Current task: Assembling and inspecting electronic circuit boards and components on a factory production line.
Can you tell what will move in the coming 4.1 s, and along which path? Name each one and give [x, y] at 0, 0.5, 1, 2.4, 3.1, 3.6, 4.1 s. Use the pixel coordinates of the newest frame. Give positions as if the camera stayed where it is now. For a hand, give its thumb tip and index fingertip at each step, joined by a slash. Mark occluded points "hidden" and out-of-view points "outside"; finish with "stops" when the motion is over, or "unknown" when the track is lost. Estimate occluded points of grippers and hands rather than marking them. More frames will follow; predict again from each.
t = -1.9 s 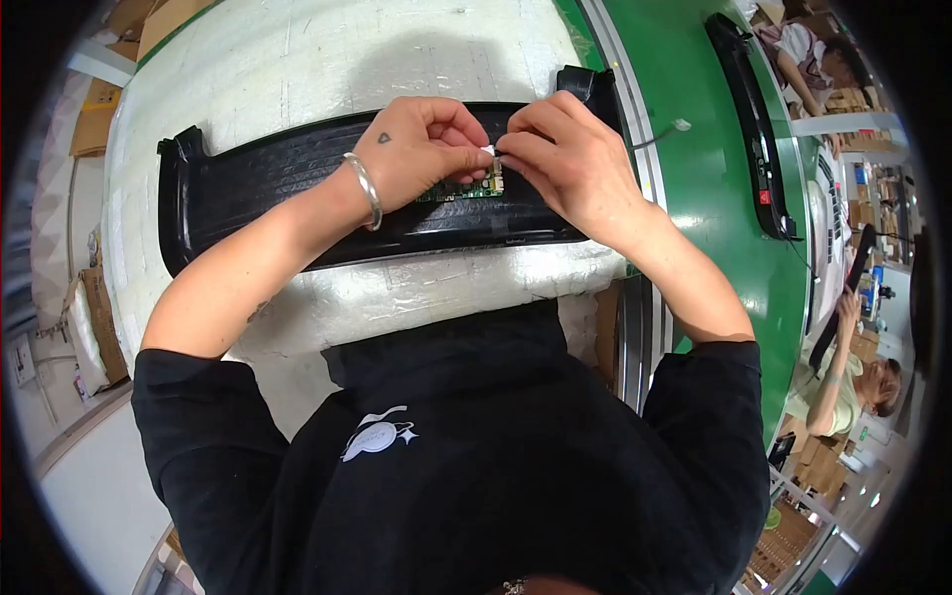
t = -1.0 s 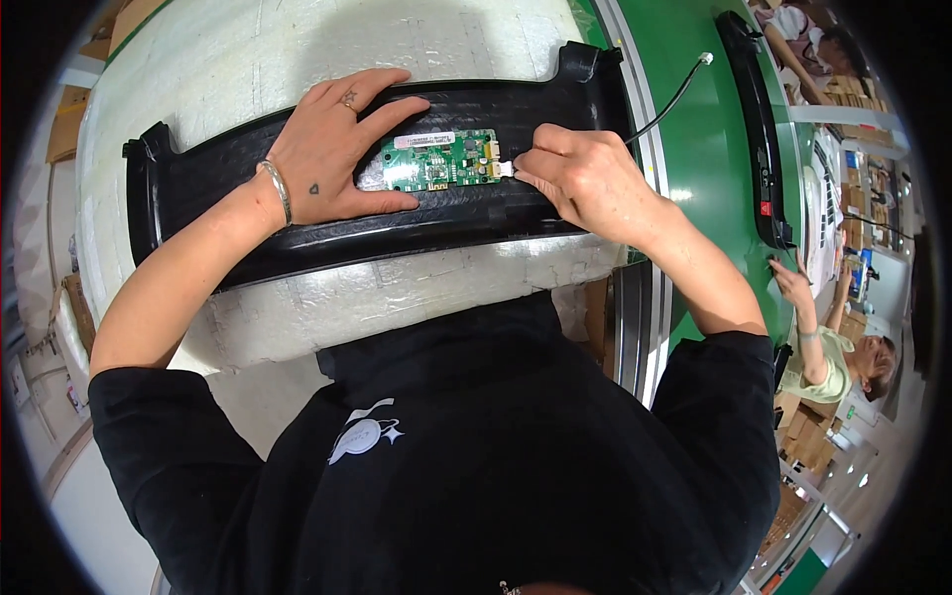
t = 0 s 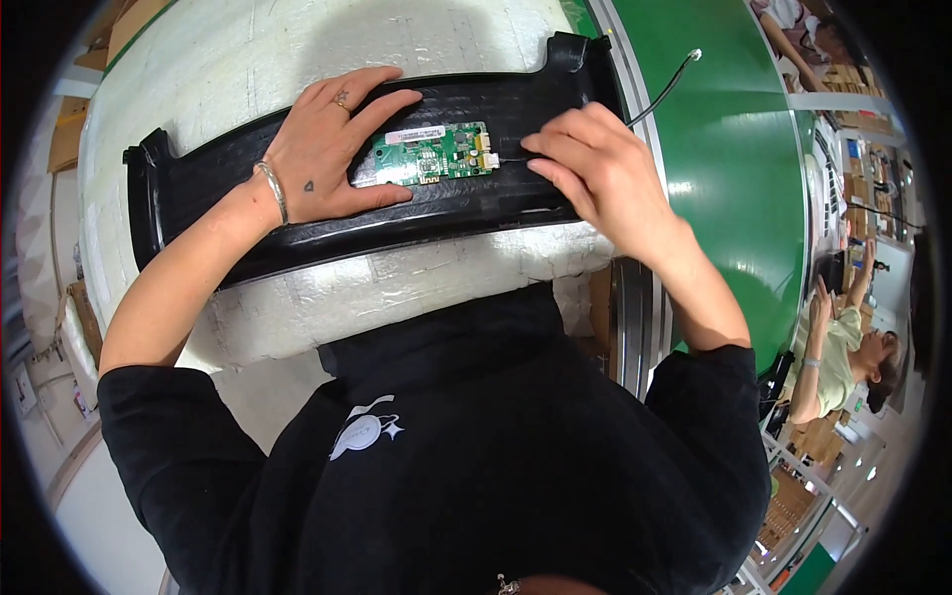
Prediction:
black plastic housing with circuit board: [378, 167] [378, 167] [381, 164] [758, 101] stops
black cable with white connectors: [626, 125] [623, 142] [800, 242] stops
black cable with white connectors: hidden hidden hidden outside outside [519, 38] [473, 39]
left hand: [398, 183]/[416, 92] [405, 182]/[420, 92] [393, 177]/[419, 86] [447, 62]/[440, 19] [416, 0]/outside [381, 8]/[384, 23] [347, 10]/[353, 17]
right hand: [540, 166]/[540, 146] [513, 164]/[521, 158] [511, 237]/[523, 209] outside outside [405, 11]/[405, 9] [354, 19]/[365, 17]

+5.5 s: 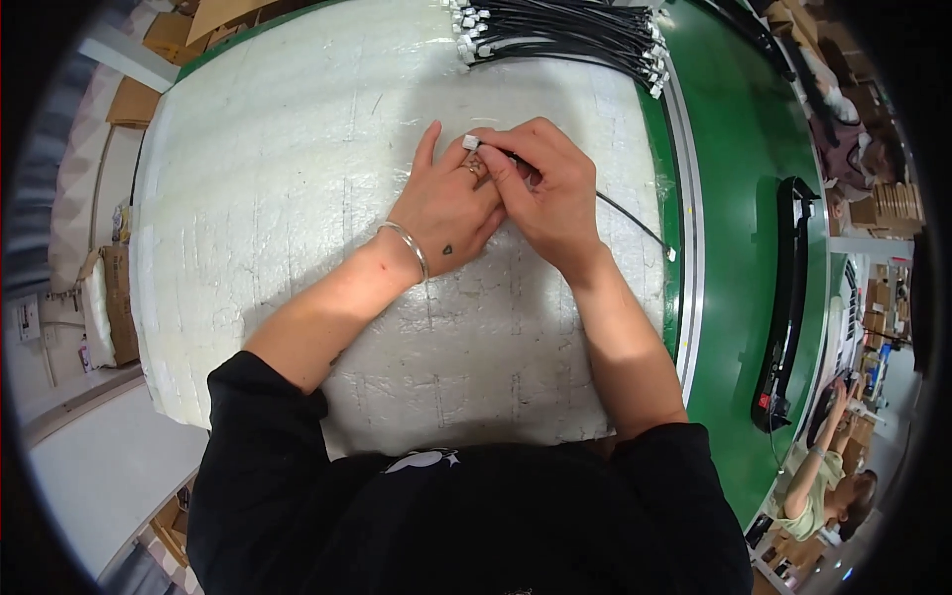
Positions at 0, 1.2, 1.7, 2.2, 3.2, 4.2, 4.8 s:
black plastic housing with circuit board: [747, 30] [747, 30] [747, 30] [784, 142] [414, 333] [797, 230] [797, 230]
black cable with white connectors: [598, 193] [596, 194] [676, 161] [702, 225] [732, 365] [630, 348] [655, 332]
left hand: [498, 211]/[509, 177] [499, 204]/[515, 176] [513, 196]/[529, 162] [514, 208]/[525, 164] [453, 421]/[439, 415] [485, 318]/[487, 309] [410, 335]/[427, 261]
right hand: [489, 153]/[482, 139] [492, 165]/[484, 152] [607, 92]/[623, 85] [721, 114]/[744, 115] [711, 305]/[700, 274] [525, 330]/[529, 327] [560, 321]/[551, 315]

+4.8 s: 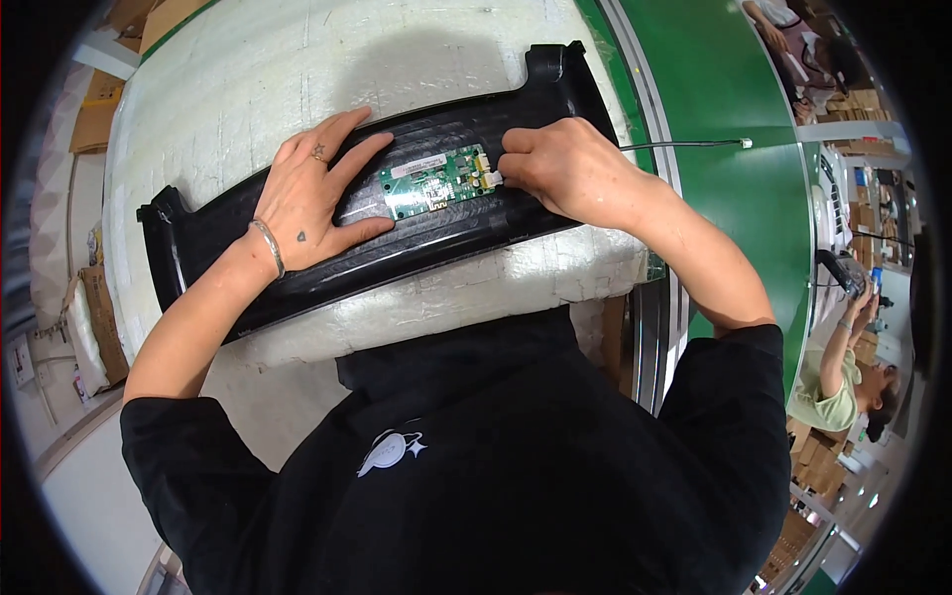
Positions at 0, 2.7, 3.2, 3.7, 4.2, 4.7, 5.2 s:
black cable with white connectors: [628, 146] [813, 221] stops
right hand: [530, 176]/[519, 170] [653, 78]/[662, 50] [507, 115]/[495, 92] [495, 102]/[489, 87] [533, 69]/[527, 51] outside outside

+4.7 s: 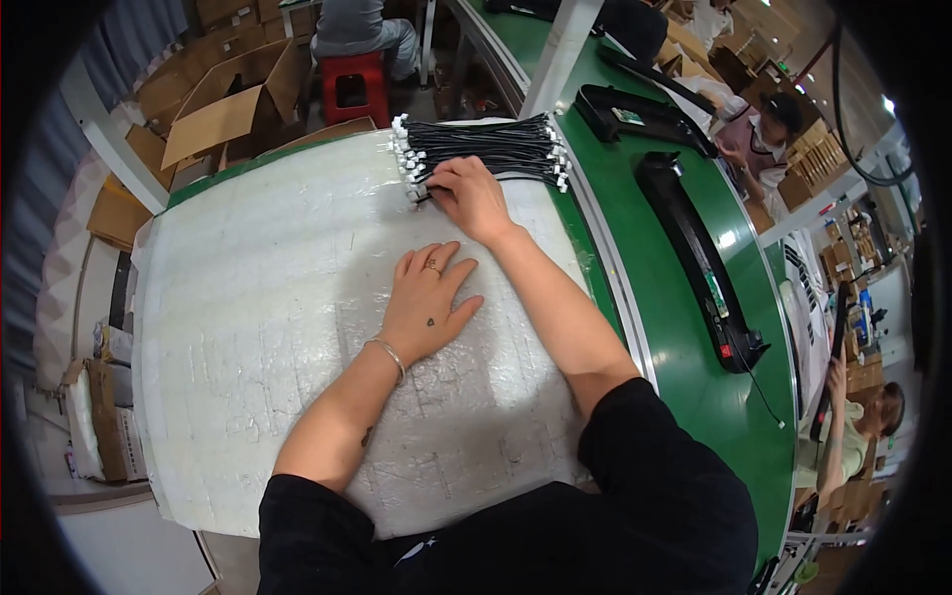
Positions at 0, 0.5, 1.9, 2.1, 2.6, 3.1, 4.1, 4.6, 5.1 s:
black plastic housing with circuit board: [644, 120] [644, 120] [680, 156] [650, 289] [379, 442] [394, 452] stops
black cable with white connectors: [494, 177] [501, 172] [663, 244] [642, 241] [575, 234] [534, 264] [587, 321] [596, 336] [590, 337]
left hand: [472, 298]/[469, 264] [474, 301]/[471, 264] [468, 285]/[468, 246] [497, 299]/[497, 232] [420, 491]/[424, 485] [467, 383]/[467, 407] [413, 453]/[418, 373] [415, 447]/[419, 382] [410, 437]/[422, 365]
right hand: [439, 190]/[434, 180] [451, 167]/[442, 155] [654, 220]/[672, 213] [682, 454]/[713, 458] [622, 322]/[616, 294] [486, 369]/[484, 359] [513, 409]/[505, 408] [500, 418]/[500, 414] [488, 413]/[488, 405]

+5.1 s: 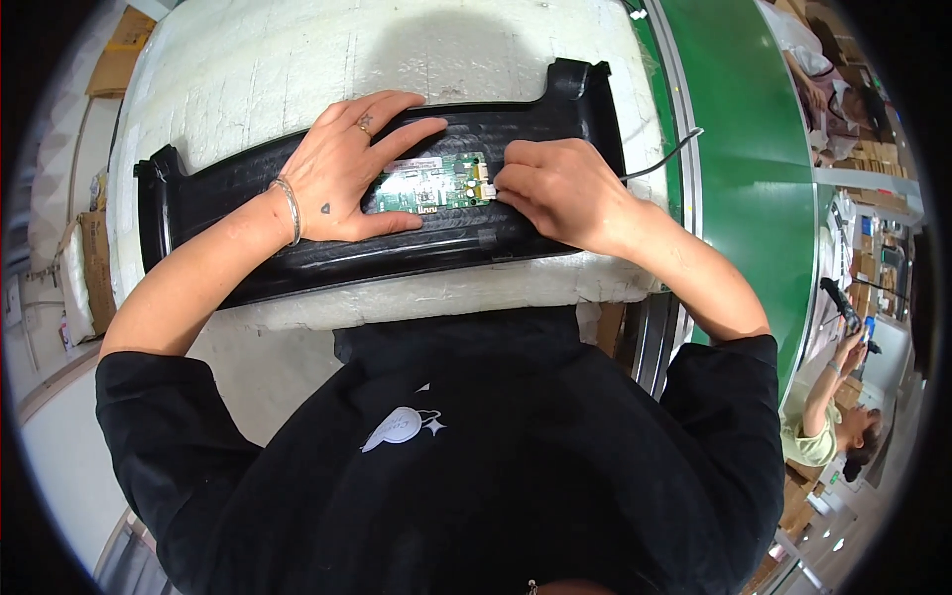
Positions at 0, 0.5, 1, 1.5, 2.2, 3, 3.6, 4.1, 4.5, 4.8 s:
black plastic housing with circuit board: [381, 196] [631, 105] [773, 109] [773, 97] stops
black cable with white connectors: [625, 177] [796, 210] stops
left hand: [403, 215]/[435, 121] [452, 236]/[548, 163] [436, 192]/[477, 158] [508, 94]/[500, 44] [498, 99]/[496, 60] [446, 126]/[451, 85] [431, 120]/[435, 80] [423, 106]/[421, 69] [333, 61]/[319, 35] [214, 63]/[233, 41]
right hand: [506, 195]/[508, 184] [593, 232]/[617, 236] [750, 148]/[763, 157] [577, 16]/[582, 5] [488, 13]/outside unknown

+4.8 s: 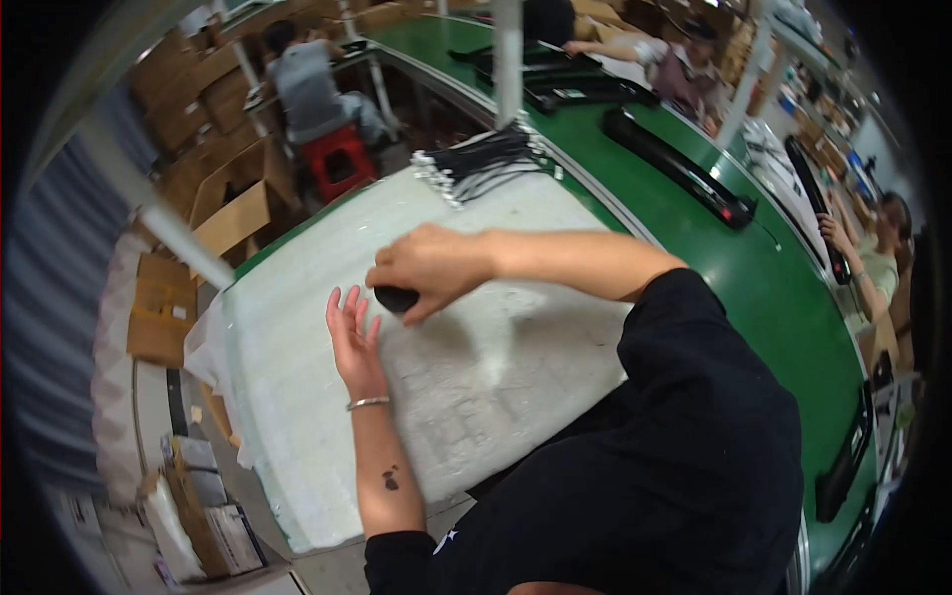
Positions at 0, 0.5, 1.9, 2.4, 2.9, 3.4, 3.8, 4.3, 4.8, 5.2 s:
black plastic housing with circuit board: [589, 92] [589, 92] [614, 238] [522, 361] [520, 366] [527, 363] [530, 355] [530, 355] [530, 355] [519, 356]
black cable with white connectors: hidden hidden hidden hidden [506, 170] [636, 254] [646, 267] [648, 271] [644, 265] [631, 279]
small clear jar with black lid: [396, 296] [300, 339] [292, 297] stops
left hand: [342, 315]/[334, 299] [309, 327]/[268, 327] [555, 255]/[577, 212] [537, 420]/[543, 405] [543, 422]/[545, 410] [582, 382]/[568, 363] [583, 392]/[564, 366] [539, 383]/[518, 318] [532, 373]/[515, 311] [527, 387]/[507, 327]
right hand: [412, 318]/[382, 283] [546, 169]/[545, 154] [781, 279]/[786, 272] [538, 197]/[528, 196] [478, 185]/[469, 182] [600, 302]/[594, 296] [599, 312]/[602, 308] [597, 318]/[600, 314] [597, 311]/[595, 309] [614, 361]/[607, 345]

